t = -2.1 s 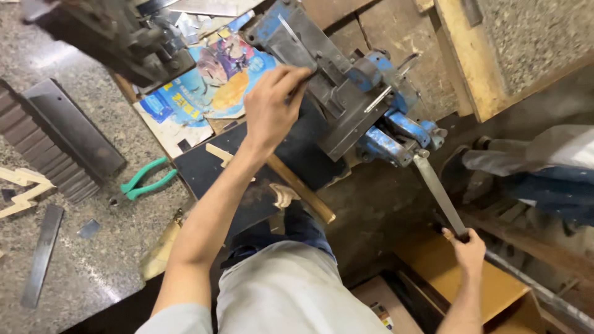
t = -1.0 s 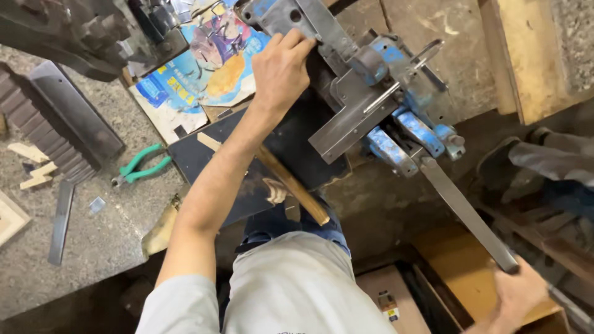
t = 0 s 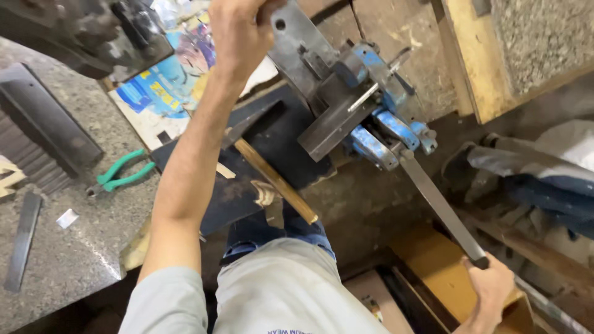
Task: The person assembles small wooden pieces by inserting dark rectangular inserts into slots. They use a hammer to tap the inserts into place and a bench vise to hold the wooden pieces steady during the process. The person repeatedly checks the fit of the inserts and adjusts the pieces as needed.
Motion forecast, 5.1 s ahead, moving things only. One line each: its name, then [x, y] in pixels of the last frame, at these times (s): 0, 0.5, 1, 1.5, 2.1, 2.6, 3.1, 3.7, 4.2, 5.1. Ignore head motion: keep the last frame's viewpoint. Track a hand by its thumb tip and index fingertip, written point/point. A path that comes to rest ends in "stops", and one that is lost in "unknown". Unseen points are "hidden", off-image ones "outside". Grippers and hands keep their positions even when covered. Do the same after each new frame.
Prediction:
bent dark steel strip: [265, 68] [180, 113] [128, 184] [111, 206] [107, 217] [109, 230] [113, 233] [184, 164] [245, 178] [310, 36]
zigzag plywood piece: [223, 170] [223, 170] [206, 157] [96, 203] [99, 208] [98, 237] [123, 251] [221, 156] [208, 149] [208, 149]
left hand: [275, 2]/outside [185, 133]/[175, 112] [133, 201]/[128, 185] [114, 225]/[115, 206] [111, 239]/[110, 214] [120, 257]/[105, 232] [126, 270]/[101, 257] [195, 187]/[186, 178] [225, 197]/[220, 174] [294, 44]/[304, 34]
right hand: [464, 258]/[477, 253] [346, 207]/[350, 195] [216, 181]/[220, 168] [118, 241]/[124, 217] [121, 251]/[127, 226] [124, 267]/[112, 262] [142, 270]/[130, 264] [234, 169]/[225, 155] [282, 171]/[268, 166] [473, 251]/[487, 253]

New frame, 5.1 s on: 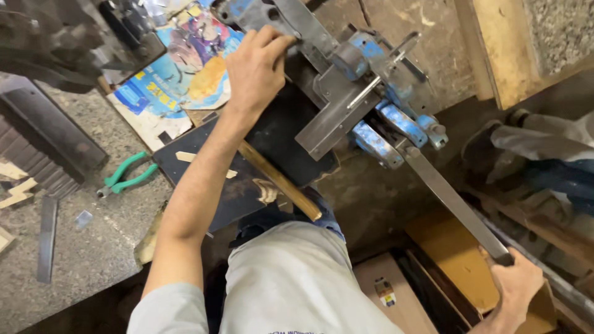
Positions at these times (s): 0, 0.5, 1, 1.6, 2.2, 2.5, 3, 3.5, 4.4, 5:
bent dark steel strip: [297, 39] [301, 34] [297, 40] [249, 96] [188, 169] [169, 193] [124, 185] [102, 216] [99, 265] [80, 282]
zigzag plywood piece: [190, 159] [190, 159] [190, 159] [190, 159] [190, 159] [190, 159] [178, 176] [111, 205] [148, 268] [178, 266]
long steel lever of the blue vise: [459, 206] [441, 200] [445, 201] [445, 197] [420, 225] stops
left hand: [281, 49]/[290, 37] [284, 49]/[293, 38] [275, 51]/[291, 38] [250, 39]/[273, 34] [160, 183]/[152, 173] [180, 200]/[180, 192] [131, 202]/[129, 190] [105, 234]/[107, 217] [107, 288]/[89, 277] [101, 310]/[66, 309]
right hand: [480, 247]/[495, 249] [467, 236]/[475, 235] [466, 243]/[477, 235] [463, 242]/[477, 239] [229, 185]/[209, 182] [173, 214]/[166, 207] [188, 210]/[192, 197] [125, 249]/[123, 232] [142, 292]/[118, 290] [145, 298]/[143, 292]

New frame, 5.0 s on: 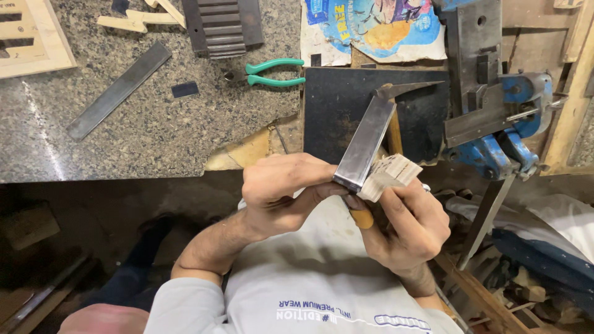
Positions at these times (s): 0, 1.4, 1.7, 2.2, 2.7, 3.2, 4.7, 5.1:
bent dark steel strip: [360, 148] hidden hidden hidden hidden outside [334, 105] [348, 118]
zigzag plywood piece: [388, 176] [344, 79] [344, 79] [344, 79] [344, 79] [344, 79] [362, 116] [371, 135]
wooden-handled hammer: [394, 128] [457, 97] outside hidden outside [412, 118] [403, 123] [403, 123]
right hand: [351, 195]/[377, 185] [441, 100]/[451, 81] outside unknown

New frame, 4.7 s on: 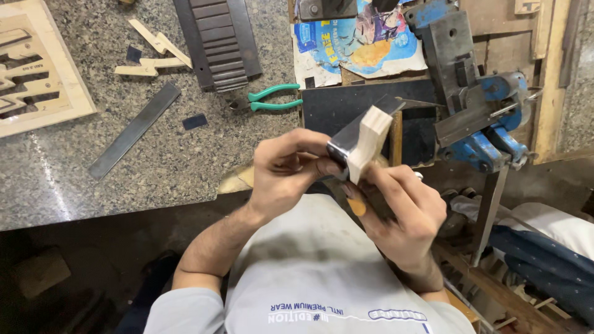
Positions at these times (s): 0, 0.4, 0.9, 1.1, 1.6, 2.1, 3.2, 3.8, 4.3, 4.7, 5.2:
bent dark steel strip: [348, 137] [360, 146] [356, 139] [355, 127] [356, 129] [387, 141] [478, 232] [397, 143] [499, 51] [486, 47] [475, 43]
zigzag plywood piece: [368, 142] [377, 157] [378, 135] [378, 122] [376, 125] [393, 159] [472, 194] [375, 122] [381, 106] stops
long steel lever of the blue vise: [489, 215] [489, 215] [489, 215] [489, 215] [489, 215] [489, 215] [489, 215] [489, 215] [489, 215] [471, 217] [471, 230]
left hand: [332, 165]/[332, 146] [341, 175]/[345, 156] [348, 165]/[349, 140] [351, 153]/[349, 128] [352, 153]/[347, 129] [371, 179]/[371, 157] [455, 214]/[506, 198] [402, 139]/[433, 123] [496, 54]/[509, 38] [485, 40]/[489, 25] [461, 52]/[462, 43]
right hand: [349, 184]/[368, 163] [360, 197]/[384, 177] [367, 184]/[386, 163] [383, 165]/[386, 150] [355, 179]/[386, 152] [378, 188]/[404, 170] [460, 200]/[434, 205] [364, 157]/[361, 148] [472, 229]/[490, 231] [473, 258]/[476, 255] [484, 275]/[484, 273]

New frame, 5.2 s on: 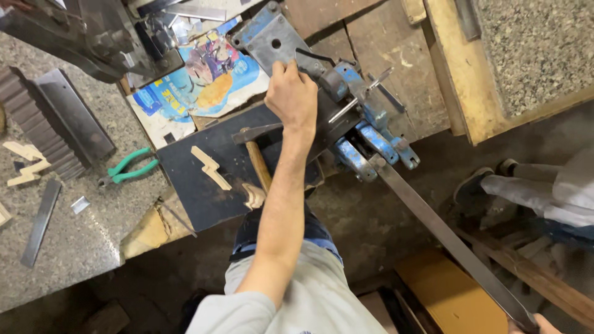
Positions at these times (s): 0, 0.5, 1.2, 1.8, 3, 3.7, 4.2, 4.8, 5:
bent dark steel strip: [311, 56] [310, 58] [305, 66] [299, 65] [319, 54] [282, 41] [213, 194] [140, 200] [134, 175]
zigzag plywood piece: [211, 168] [211, 168] [211, 168] [211, 168] [211, 168] [211, 168] [211, 168] [211, 168] [224, 172]
long steel lever of the blue vise: [455, 246] [453, 245] [432, 229] [421, 218] [432, 224] [430, 228] [395, 241] stops
left hand: [299, 71]/[295, 62] [303, 75]/[299, 68] [289, 83]/[292, 69] [285, 81]/[291, 71] [288, 75]/[298, 65] [273, 72]/[276, 52] [222, 208]/[221, 194] [144, 212]/[146, 183] [139, 210]/[138, 184]
right hand: [490, 304]/[496, 300] [493, 306]/[497, 303] [471, 285]/[482, 284] [449, 266]/[465, 268] [449, 267]/[462, 268] [444, 278]/[460, 280] [219, 210]/[214, 193] [198, 190]/[195, 176] [223, 192]/[227, 182]

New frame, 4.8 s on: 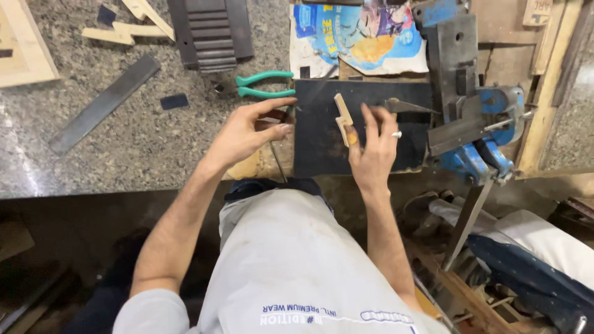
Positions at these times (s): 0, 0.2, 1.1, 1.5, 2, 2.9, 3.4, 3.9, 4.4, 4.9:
bent dark steel strip: [286, 116] [308, 87] [335, 109] [336, 113] [344, 113] [329, 111] [342, 115] [418, 126] [482, 66] [462, 65]
zigzag plywood piece: [343, 118] [353, 123] [349, 134] [348, 138] [355, 146] [344, 120] [357, 129] [356, 117] [332, 129] [332, 129]
long steel lever of the blue vise: [467, 225] [467, 225] [467, 225] [467, 225] [467, 225] [467, 225] [467, 225] [467, 225] [428, 227] [420, 233]
left hand: [291, 131]/[298, 101] [296, 128]/[297, 98] [319, 153]/[320, 126] [322, 157]/[321, 128] [324, 159]/[322, 132] [323, 145]/[323, 123] [331, 154]/[328, 129] [375, 136]/[391, 125] [452, 66]/[466, 62] [435, 55]/[453, 54]
right hand: [347, 131]/[357, 116] [350, 143]/[356, 134] [324, 178]/[346, 167] [328, 182]/[348, 169] [325, 185]/[349, 172] [314, 192]/[341, 150] [331, 177]/[354, 158] [356, 146]/[364, 137] [428, 254]/[436, 258] [434, 269]/[439, 271]

